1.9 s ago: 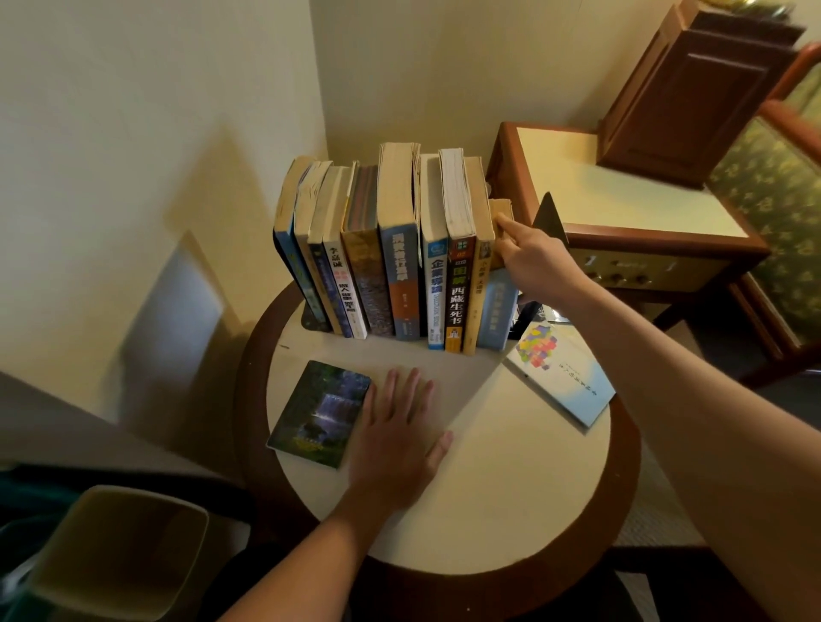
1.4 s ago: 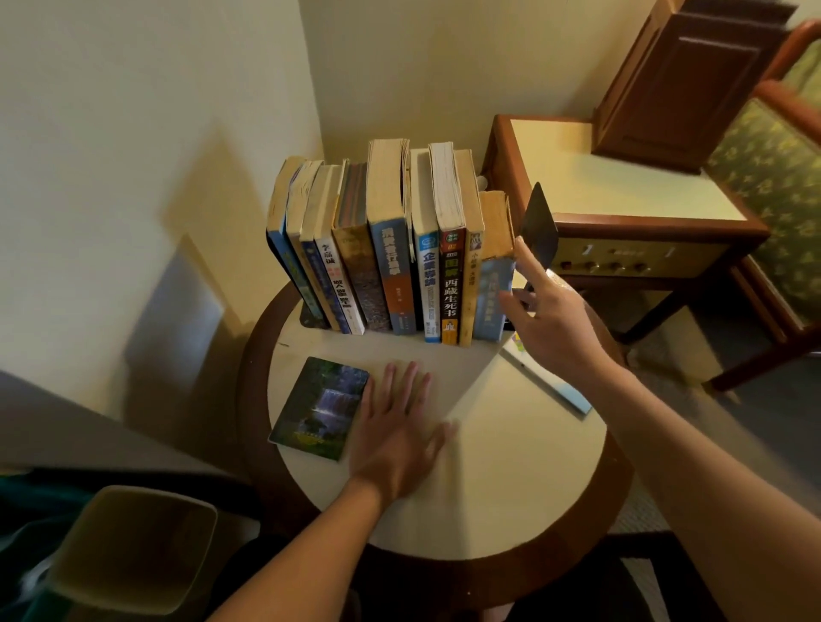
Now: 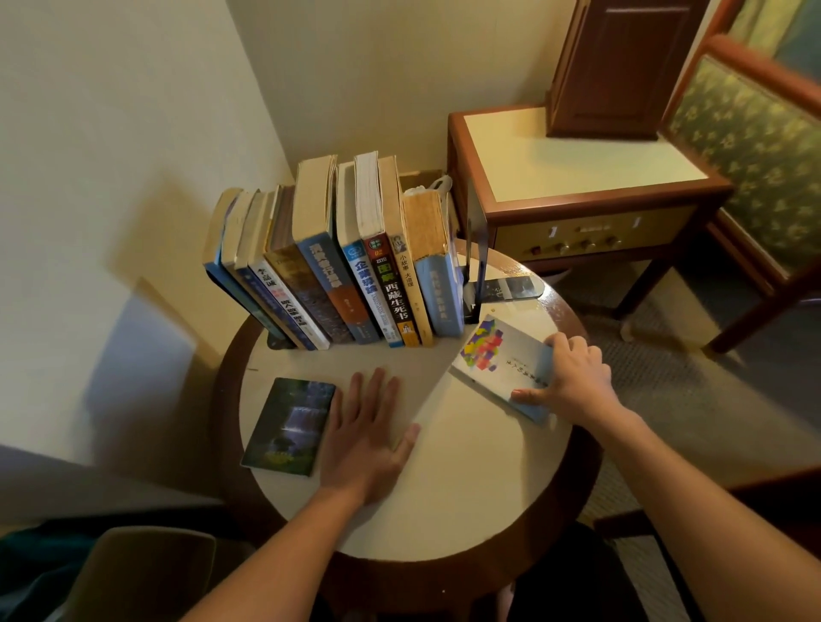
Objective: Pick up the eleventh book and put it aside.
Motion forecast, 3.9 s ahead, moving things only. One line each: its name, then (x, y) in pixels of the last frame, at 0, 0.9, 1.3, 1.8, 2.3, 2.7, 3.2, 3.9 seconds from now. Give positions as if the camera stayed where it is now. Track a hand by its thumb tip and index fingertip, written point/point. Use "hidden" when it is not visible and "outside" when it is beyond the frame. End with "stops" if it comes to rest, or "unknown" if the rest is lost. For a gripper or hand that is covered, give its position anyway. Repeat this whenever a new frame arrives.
small white and light blue book with colorful cover art: (508, 365) (489, 438) (478, 412) (493, 364) (466, 259) (456, 281) (464, 288) (465, 289)
left hand: (413, 423)/(393, 372) (445, 395)/(457, 393) (425, 387)/(436, 378) (418, 399)/(409, 380) (407, 402)/(382, 363) (408, 401)/(382, 361) (408, 402)/(381, 361) (402, 425)/(388, 375)
right hand: (509, 395)/(546, 340) (508, 427)/(516, 375) (507, 410)/(516, 367) (522, 347)/(512, 331) (486, 264)/(480, 239) (449, 298)/(450, 232) (459, 308)/(457, 267) (476, 404)/(470, 348)

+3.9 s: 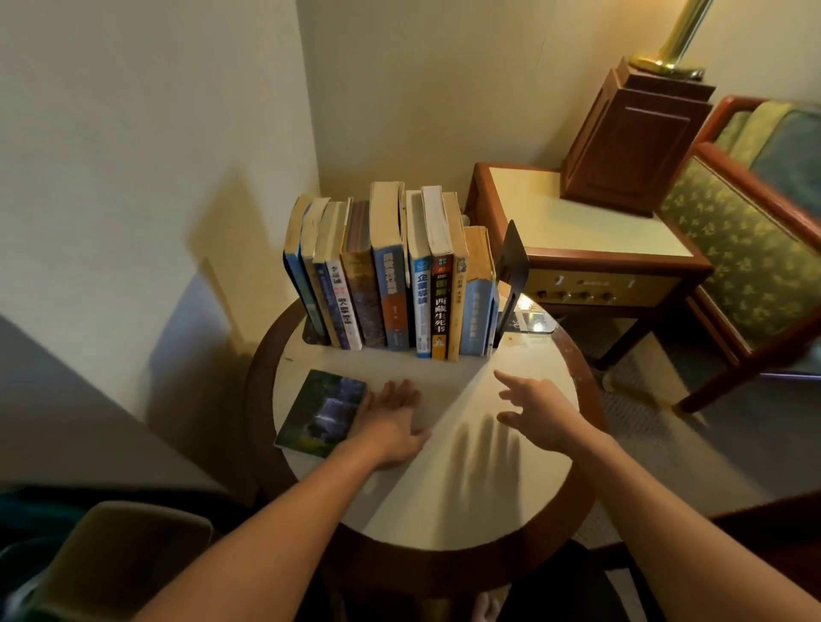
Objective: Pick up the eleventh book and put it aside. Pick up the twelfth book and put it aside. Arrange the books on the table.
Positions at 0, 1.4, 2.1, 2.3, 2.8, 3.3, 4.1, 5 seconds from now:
small dark book with waterfall cover: (321, 413) (415, 445) (472, 433) (524, 386) (520, 291) (502, 309) (497, 328) (497, 328)
left hand: (428, 427)/(416, 381) (418, 491)/(392, 413) (447, 474)/(416, 407) (436, 450)/(406, 390) (430, 409)/(398, 364) (429, 406)/(397, 363) (410, 448)/(391, 391) (345, 287)/(282, 278)
right hand: (499, 415)/(496, 365) (418, 442)/(426, 397) (491, 439)/(479, 407) (541, 401)/(536, 370) (526, 302)/(521, 284) (495, 332)/(505, 280) (491, 338)/(507, 277) (317, 231)/(315, 186)

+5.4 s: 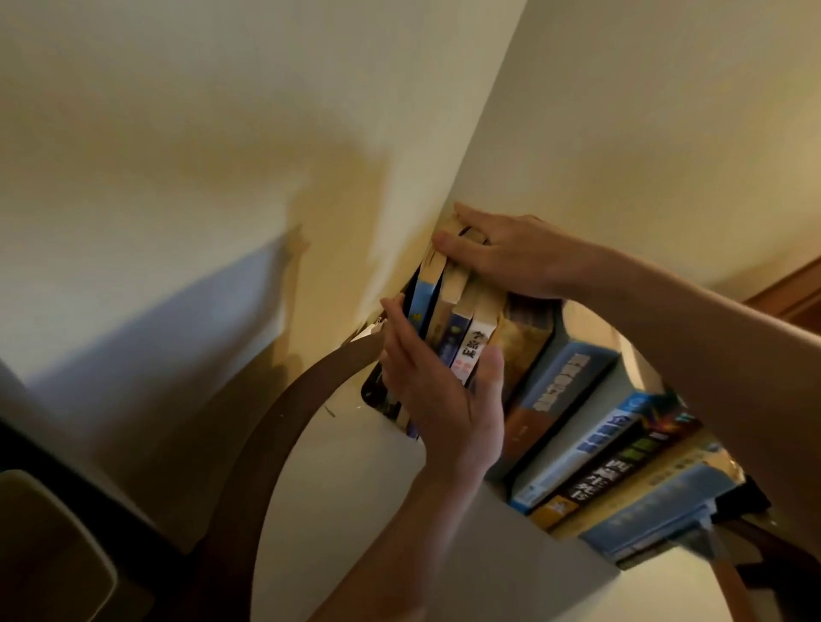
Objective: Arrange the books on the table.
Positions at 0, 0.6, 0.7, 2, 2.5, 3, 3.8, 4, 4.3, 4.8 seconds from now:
left hand: (491, 340)/(389, 299) (492, 346)/(411, 296) (501, 354)/(420, 300) (472, 344)/(443, 293) (522, 353)/(441, 286) (545, 370)/(470, 295) (536, 361)/(483, 296) (550, 371)/(493, 304) (543, 371)/(495, 301) (540, 366)/(487, 297)
right hand: (434, 232)/(453, 199) (444, 257)/(440, 204) (443, 257)/(443, 200) (447, 263)/(433, 220) (473, 256)/(480, 189) (486, 282)/(492, 214) (490, 280)/(496, 212) (492, 280)/(496, 214) (489, 283)/(495, 215) (485, 282)/(493, 217)

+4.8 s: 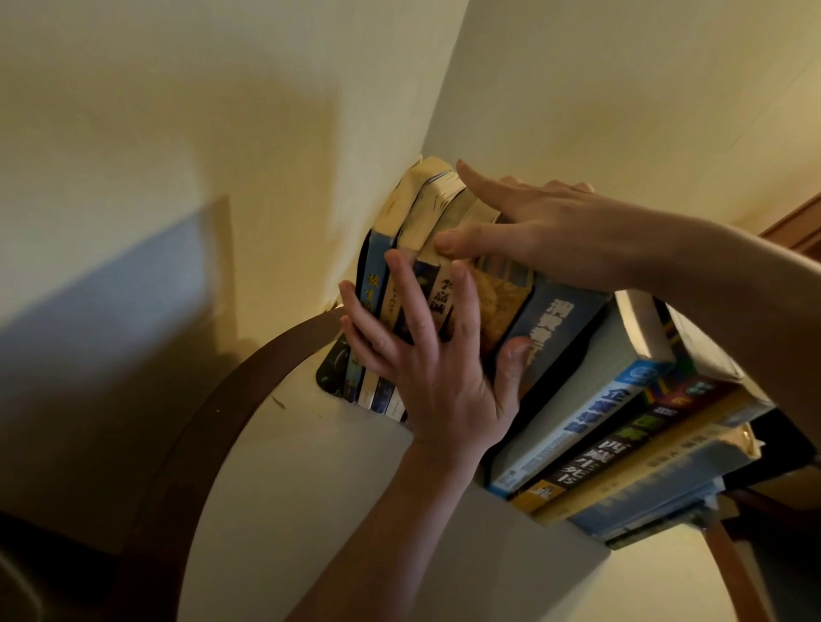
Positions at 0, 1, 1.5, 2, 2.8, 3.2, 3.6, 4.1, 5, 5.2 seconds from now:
thick worn book with blue spine: (672, 480) (672, 480) (672, 480) (672, 480) (672, 480) (672, 480) (672, 480) (706, 406) (704, 405) (690, 398)
book with white and blue spine: (595, 409) (595, 409) (595, 409) (595, 409) (595, 409) (595, 409) (597, 354) (589, 343) (593, 346) (578, 341)
book with black and red spine: (636, 432) (636, 432) (636, 432) (636, 432) (636, 432) (636, 383) (635, 366) (627, 351) (630, 355) (617, 351)
thin book with yellow spine: (665, 449) (665, 449) (665, 449) (665, 449) (665, 449) (689, 391) (683, 375) (670, 363) (666, 368) (650, 361)
left hand: (513, 332)/(444, 249) (517, 333)/(461, 251) (521, 327)/(457, 249) (515, 273)/(503, 187) (708, 287)/(707, 242) (709, 286)/(699, 241) (709, 288)/(694, 238) (702, 282)/(683, 235) (751, 316)/(717, 248) (726, 303)/(697, 255)
right hand: (441, 230)/(453, 159) (439, 225)/(452, 169) (440, 220)/(460, 156) (679, 464)/(694, 351) (619, 408)/(754, 444) (602, 408)/(719, 443) (598, 392)/(713, 427) (591, 382)/(702, 414) (606, 391)/(730, 419) (595, 382)/(710, 405)

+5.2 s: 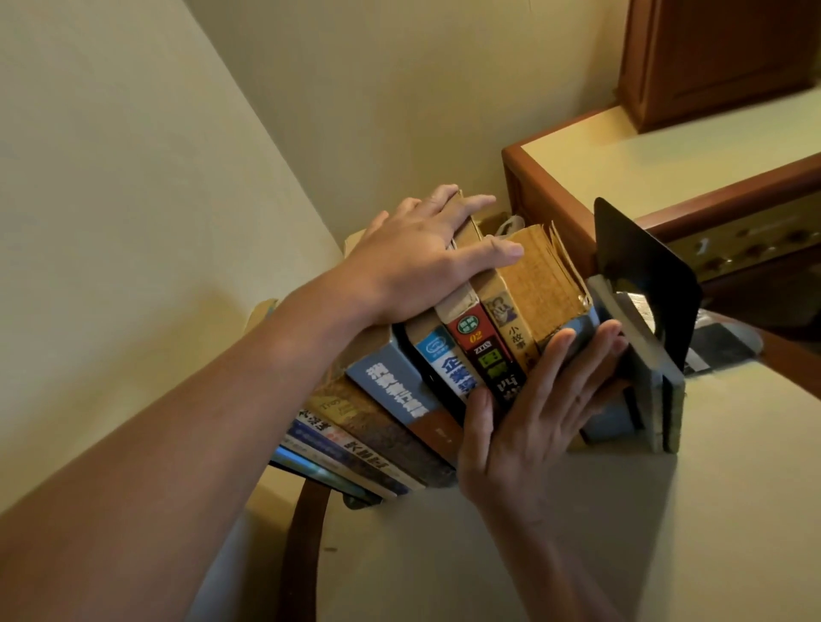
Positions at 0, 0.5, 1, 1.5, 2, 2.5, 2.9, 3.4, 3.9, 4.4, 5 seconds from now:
small white and light blue book with colorful cover art: (648, 365) (648, 365) (648, 365) (648, 365) (611, 341) (612, 328) (606, 322) (603, 331) (607, 345) (598, 324) (595, 321)
small dark book with waterfall cover: (671, 378) (671, 378) (671, 378) (671, 378) (628, 342) (627, 324) (621, 318) (618, 333) (622, 341) (610, 323) (609, 318)
right hand: (488, 374)/(580, 320) (486, 379)/(575, 328) (483, 380)/(573, 328) (571, 431)/(663, 364) (621, 399)/(644, 346) (581, 408)/(659, 342) (555, 400)/(651, 338) (584, 399)/(621, 340) (586, 388)/(626, 333) (625, 359)/(595, 344) (633, 351)/(592, 374)

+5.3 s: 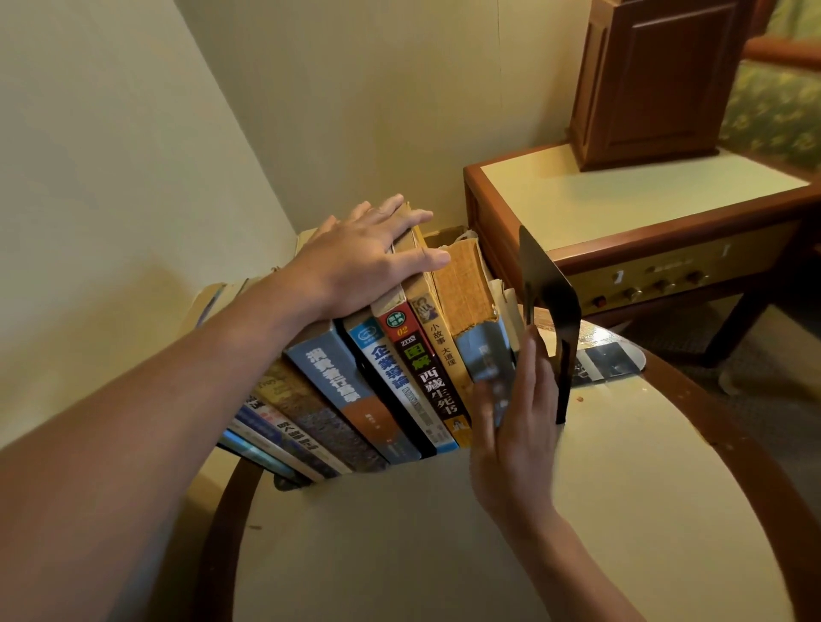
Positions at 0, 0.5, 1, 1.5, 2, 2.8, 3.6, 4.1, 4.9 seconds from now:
small white and light blue book with colorful cover art: (509, 323) (507, 326) (513, 350) (513, 350) (517, 378) (527, 406) (310, 431) (345, 419) (293, 389)
small dark book with waterfall cover: (520, 322) (516, 326) (518, 338) (521, 336) hidden hidden hidden hidden hidden
left hand: (444, 248)/(436, 211) (443, 245)/(434, 208) (325, 267)/(316, 240) (320, 297)/(294, 252) (310, 293)/(291, 252) (311, 292)/(293, 251) (295, 301)/(318, 272) (306, 294)/(297, 250) (301, 292)/(304, 256)
right hand: (481, 383)/(525, 330) (474, 384)/(535, 345) (490, 421)/(528, 342) (521, 423)/(522, 342) (516, 360)/(530, 359) (546, 428)/(528, 345) (386, 491)/(365, 403) (409, 484)/(413, 393) (323, 439)/(319, 353)

